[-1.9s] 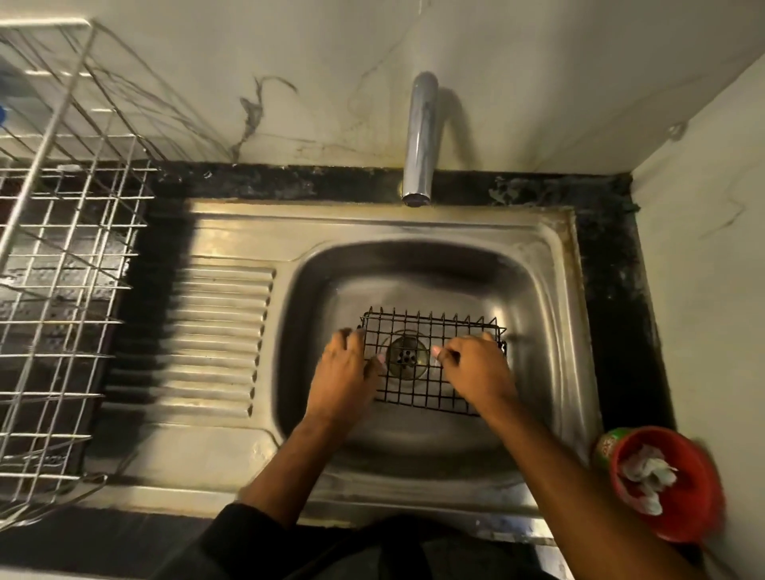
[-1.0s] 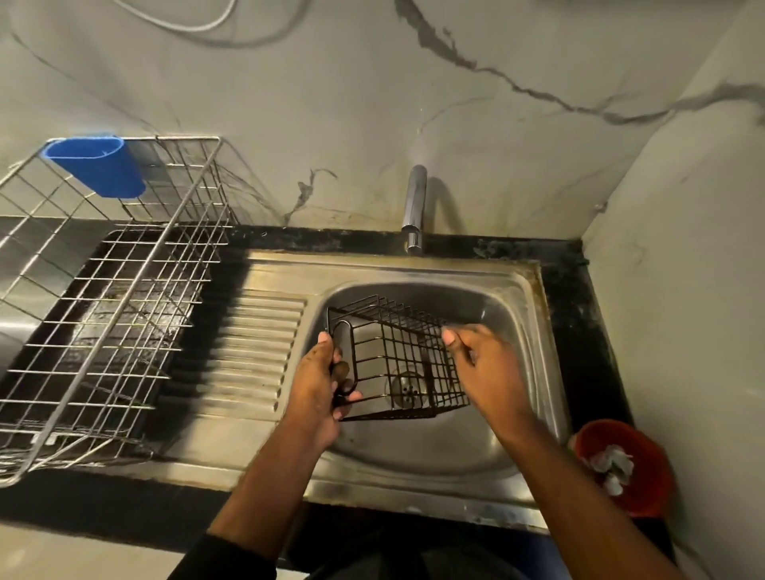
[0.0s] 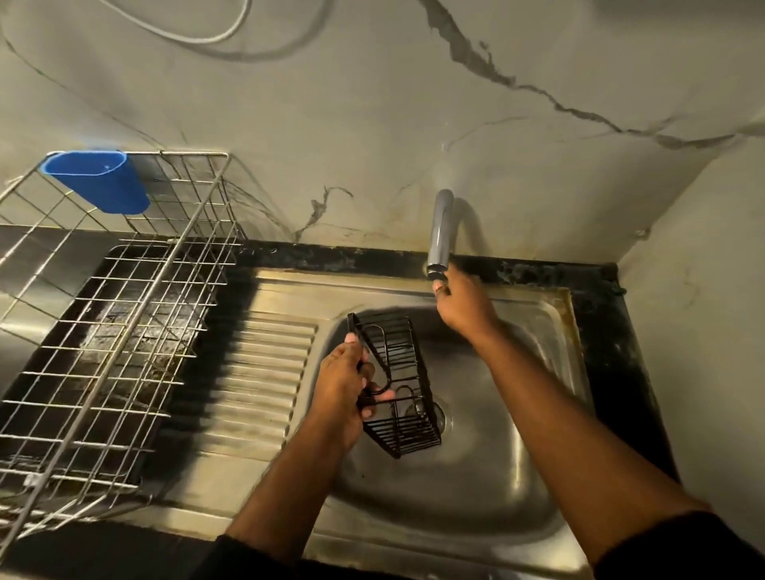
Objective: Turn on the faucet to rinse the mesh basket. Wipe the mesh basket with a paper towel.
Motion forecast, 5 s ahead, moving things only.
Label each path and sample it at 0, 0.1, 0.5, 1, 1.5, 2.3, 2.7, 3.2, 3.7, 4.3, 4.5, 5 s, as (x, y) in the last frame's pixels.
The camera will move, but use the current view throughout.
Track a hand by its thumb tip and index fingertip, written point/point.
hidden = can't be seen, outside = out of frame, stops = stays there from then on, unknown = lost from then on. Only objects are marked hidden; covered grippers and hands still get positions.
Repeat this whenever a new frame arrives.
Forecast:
black wire mesh basket: (397, 385) (396, 377) (412, 366) (442, 357) (425, 360) (495, 433) (537, 449) (559, 448) (511, 450) (416, 451) (378, 435) (334, 421)
pale crumpled paper towel: (664, 539) (664, 539) (664, 539) (664, 539) (664, 539) (664, 539) (649, 530) (644, 531) (536, 414) (413, 396) (397, 412) (381, 364)
left hand: (352, 336)/(373, 359) (355, 330)/(375, 351) (376, 319)/(394, 337) (433, 308)/(439, 312) (423, 320)/(426, 316) (484, 406)/(498, 408) (535, 421)/(544, 424) (555, 419)/(565, 424) (491, 398)/(510, 415) (370, 396)/(390, 416) (338, 385)/(360, 402) (300, 357)/(322, 373)
right hand: (437, 282)/(441, 263) (435, 279)/(437, 268) (422, 270)/(411, 270) (451, 284)/(440, 280) (496, 324)/(489, 368) (592, 488)/(583, 481) (671, 542)/(684, 515) (662, 533)/(679, 539) (561, 453)/(544, 425) (451, 449)/(410, 433) (434, 454)/(390, 444) (381, 373)/(366, 354)

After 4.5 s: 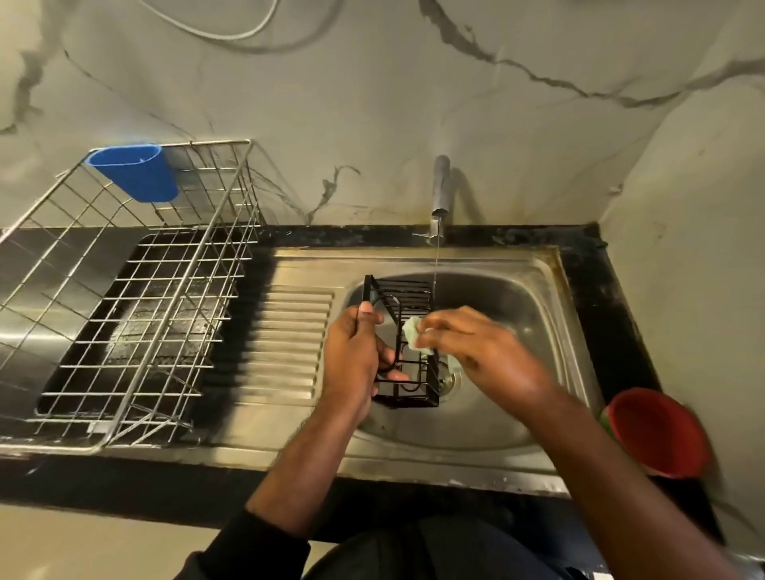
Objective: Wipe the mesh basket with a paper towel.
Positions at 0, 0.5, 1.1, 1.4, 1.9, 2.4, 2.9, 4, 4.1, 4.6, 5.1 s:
black wire mesh basket: (402, 343) (364, 336) (373, 352) (385, 336) (391, 346) (407, 337) (413, 346) (423, 334) (422, 336) (416, 327) (427, 341)
pale crumpled paper towel: (415, 334) (406, 290) (404, 291) (456, 298) (448, 294) (415, 327) (464, 281) (503, 267) (506, 269) (498, 270) (422, 316)
left hand: (366, 303)/(384, 319) (334, 283)/(350, 302) (348, 294)/(337, 345) (352, 298)/(339, 351) (339, 296)/(351, 355) (373, 303)/(366, 339) (379, 307)/(368, 340) (375, 308)/(373, 340) (373, 309)/(369, 340) (360, 298)/(355, 348) (381, 288)/(393, 300)
right hand: (449, 355)/(413, 343) (402, 285)/(389, 273) (390, 293)/(387, 266) (453, 290)/(446, 277) (450, 283)/(450, 279) (424, 318)/(410, 297) (479, 274)/(457, 255) (517, 258)/(493, 241) (520, 258)/(503, 241) (502, 258)/(492, 248) (423, 304)/(416, 290)

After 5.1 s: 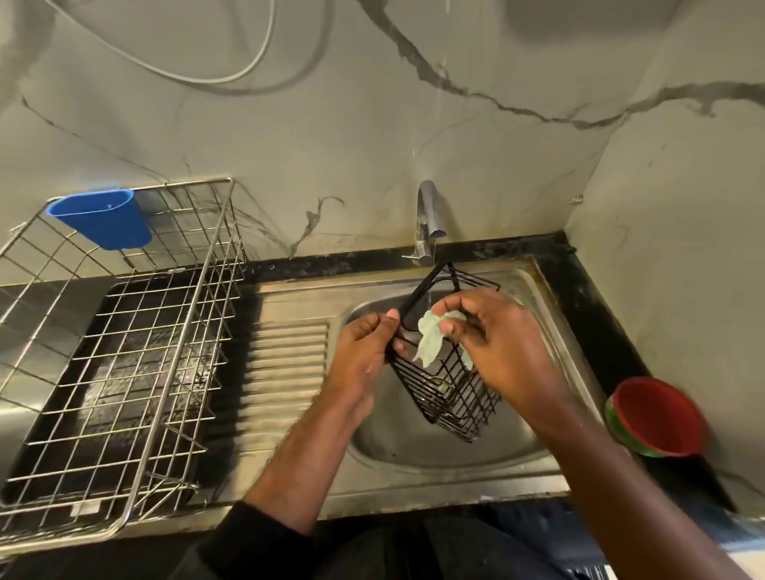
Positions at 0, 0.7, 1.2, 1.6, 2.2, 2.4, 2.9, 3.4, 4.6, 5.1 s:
black wire mesh basket: (446, 359) (426, 359) (418, 356) (423, 357) (450, 351) (453, 359) (458, 378) (473, 388) (451, 338) (436, 339)
pale crumpled paper towel: (435, 335) (460, 326) (404, 355) (483, 309) (508, 370) (510, 376) (502, 351) (455, 380) (470, 307) (482, 291)
left hand: (395, 311)/(406, 321) (388, 308)/(388, 324) (378, 305)/(378, 329) (383, 322)/(363, 352) (408, 320)/(393, 340) (423, 296)/(432, 330) (430, 308)/(425, 325) (425, 338)/(417, 369) (405, 316)/(403, 334) (374, 320)/(378, 328)
right hand: (444, 322)/(436, 309) (486, 307)/(465, 296) (434, 370)/(402, 360) (510, 296)/(505, 278) (494, 306)/(481, 315) (489, 309)/(484, 327) (504, 345)/(490, 311) (467, 377)/(439, 369) (466, 315)/(458, 302) (486, 277)/(485, 255)

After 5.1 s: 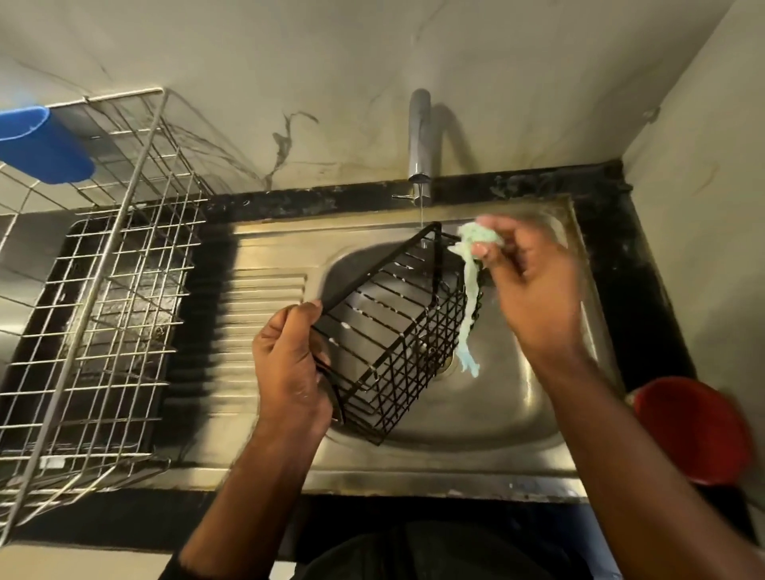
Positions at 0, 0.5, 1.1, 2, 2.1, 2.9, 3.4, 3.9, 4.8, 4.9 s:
black wire mesh basket: (398, 332) (385, 339) (392, 326) (394, 345) (394, 328) (389, 336) (382, 333) (356, 349) (409, 376) (407, 373)
pale crumpled paper towel: (473, 265) (473, 288) (436, 316) (467, 274) (413, 330) (479, 311) (468, 344) (465, 361) (460, 392) (459, 395)
left hand: (320, 301)/(316, 320) (303, 311)/(298, 334) (290, 328)/(285, 351) (295, 342)/(295, 372) (292, 343)/(291, 375) (291, 354)/(298, 401) (287, 347)/(290, 373) (285, 345)/(289, 359) (313, 293)/(353, 314) (319, 284)/(354, 305)
right hand: (480, 246)/(484, 213) (498, 262)/(464, 239) (421, 365)/(378, 356) (486, 266)/(470, 244) (445, 343)/(418, 316) (497, 318)/(477, 300) (482, 315)/(464, 322) (417, 339)/(420, 328) (478, 347)/(467, 349) (477, 348)/(471, 354)

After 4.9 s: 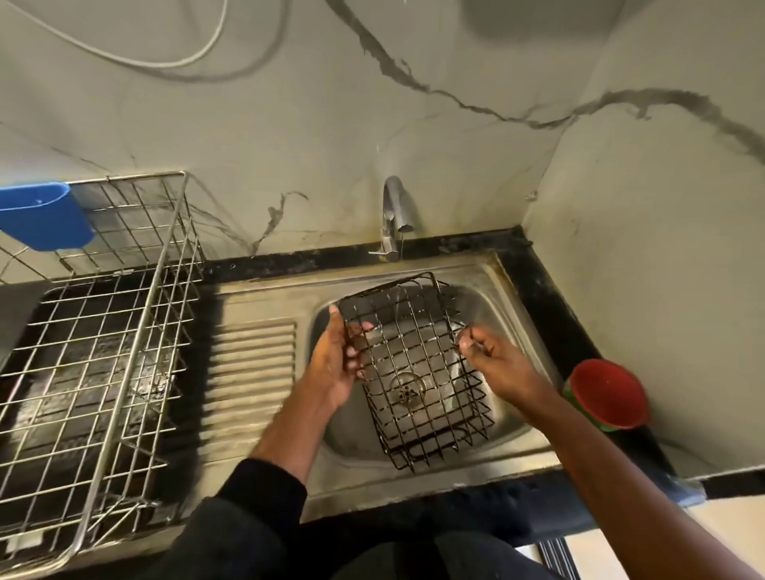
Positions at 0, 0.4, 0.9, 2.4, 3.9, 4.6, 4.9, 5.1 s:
black wire mesh basket: (414, 370) (422, 351) (413, 353) (413, 353) (440, 358) (440, 349) (428, 342) (430, 337)
pale crumpled paper towel: (455, 380) (484, 339) (457, 279) (461, 271) (476, 282) (489, 312) (492, 312) (480, 312)
left hand: (335, 309)/(367, 321) (368, 299)/(377, 316) (388, 293)/(400, 339) (396, 290)/(407, 330) (405, 306)/(397, 350) (400, 306)/(397, 356) (365, 300)/(410, 323) (367, 294)/(398, 303)
right hand: (464, 339)/(458, 348) (483, 339)/(484, 325) (461, 260)/(453, 256) (473, 264)/(469, 248) (479, 283)/(463, 272) (486, 281)/(476, 292) (482, 278)/(477, 306) (463, 287)/(460, 308)

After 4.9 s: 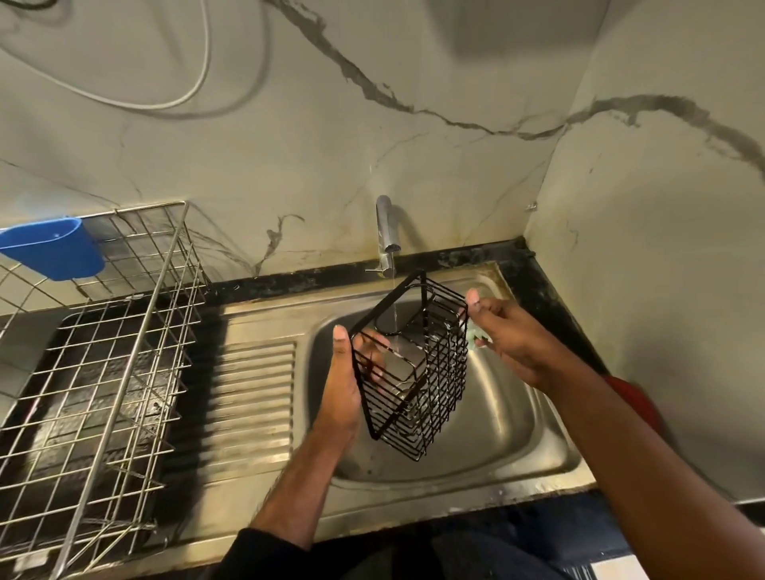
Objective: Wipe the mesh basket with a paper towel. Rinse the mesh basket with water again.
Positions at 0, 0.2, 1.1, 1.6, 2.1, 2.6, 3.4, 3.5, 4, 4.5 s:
black wire mesh basket: (411, 364) (414, 358) (415, 362) (437, 363) (489, 374) (523, 358) (428, 356) (410, 352) (388, 348) (397, 346)
pale crumpled paper towel: (476, 331) (463, 332) (402, 333) (446, 326) (535, 323) (626, 391) (593, 401) (593, 401) hidden hidden
left hand: (343, 323)/(394, 344) (349, 316)/(381, 324) (360, 320)/(367, 339) (380, 327)/(377, 354) (429, 331)/(428, 361) (477, 322)/(480, 352) (396, 320)/(397, 343) (385, 318)/(389, 345) (372, 321)/(375, 339) (381, 302)/(392, 319)
right hand: (465, 296)/(464, 324) (445, 307)/(447, 327) (433, 343)/(401, 338) (477, 337)/(449, 330) (552, 321)/(533, 310) (635, 382)/(622, 366) (478, 333)/(476, 341) (454, 319)/(449, 321) (382, 260)/(382, 260) (406, 255)/(399, 258)

